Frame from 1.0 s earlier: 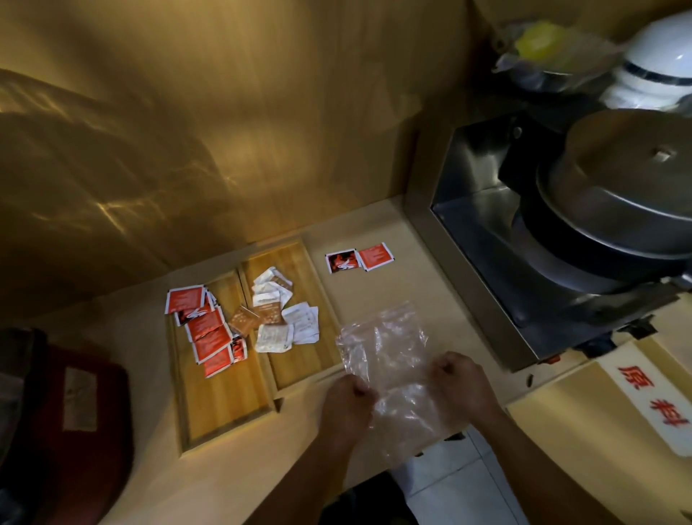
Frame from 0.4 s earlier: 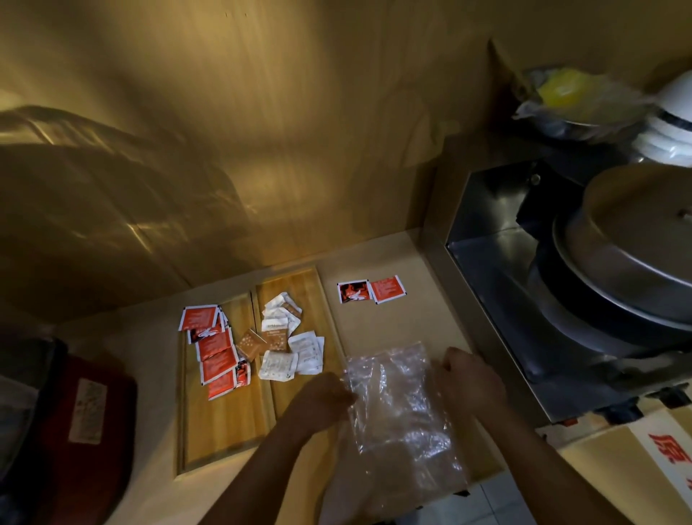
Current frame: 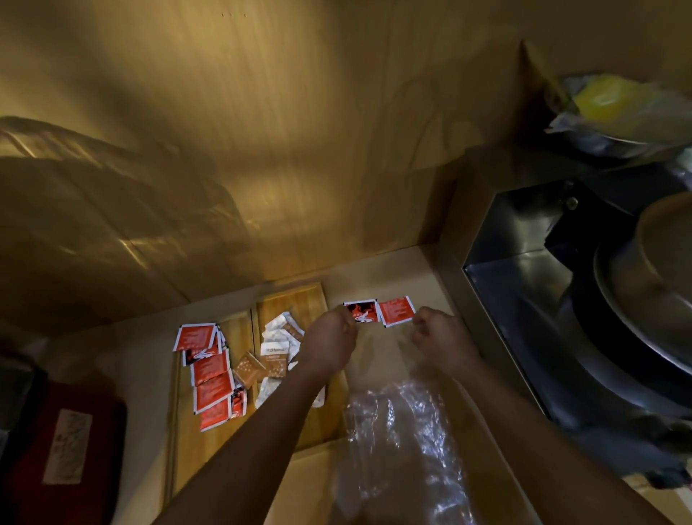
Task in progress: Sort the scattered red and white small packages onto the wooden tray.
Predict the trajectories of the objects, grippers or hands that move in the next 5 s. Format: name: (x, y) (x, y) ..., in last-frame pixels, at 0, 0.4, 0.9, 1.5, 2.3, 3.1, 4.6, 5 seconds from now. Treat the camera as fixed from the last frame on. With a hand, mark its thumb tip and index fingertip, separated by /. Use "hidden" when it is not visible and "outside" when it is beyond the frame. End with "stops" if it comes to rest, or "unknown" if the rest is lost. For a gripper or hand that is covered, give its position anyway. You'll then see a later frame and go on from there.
red sachet with dark picture side: (362, 312) (369, 312) (373, 312) (365, 304) (212, 383) (197, 416) stops
red sachet with white border: (396, 311) (393, 311) (398, 323) (400, 330) (286, 350) (216, 426) (207, 447) (207, 447)
brown and white sachet: (250, 369) (250, 369) (250, 369) (250, 369) (250, 369) (250, 369) (278, 369) (284, 371)
left hand: (349, 321)/(350, 323) (363, 309)/(359, 284) (367, 317)/(360, 303) (363, 303)/(360, 306) (211, 386)/(217, 394) (201, 421)/(200, 406) (210, 440)/(224, 437) (215, 452)/(217, 432)
right hand: (413, 329)/(412, 327) (397, 312)/(391, 283) (397, 329)/(397, 307) (396, 328)/(391, 326) (289, 349)/(284, 358) (207, 419)/(214, 420) (282, 367)/(289, 376) (288, 360)/(300, 353)

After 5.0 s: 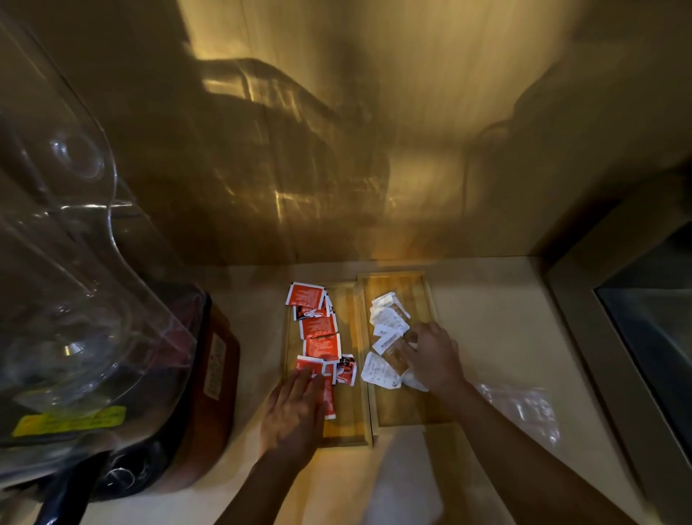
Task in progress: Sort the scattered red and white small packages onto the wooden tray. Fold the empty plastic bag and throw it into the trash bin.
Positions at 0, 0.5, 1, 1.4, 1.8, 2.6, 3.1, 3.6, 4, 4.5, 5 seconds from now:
clear plastic zip bag: (521, 417) (521, 417) (500, 462) (502, 466) (507, 418) (491, 379) (452, 437) outside outside outside outside
left hand: (324, 405)/(320, 388) (422, 419)/(421, 420) (485, 454)/(469, 460) (465, 438)/(481, 443) (484, 388)/(479, 389) (431, 372)/(450, 373) (381, 414)/(399, 419) outside outside outside outside
right hand: (400, 338)/(407, 334) (500, 387)/(500, 386) (538, 456)/(554, 452) (527, 451)/(536, 451) (539, 409)/(544, 414) (514, 388)/(499, 373) (483, 391)/(481, 404) outside/(292, 481) outside outside outside

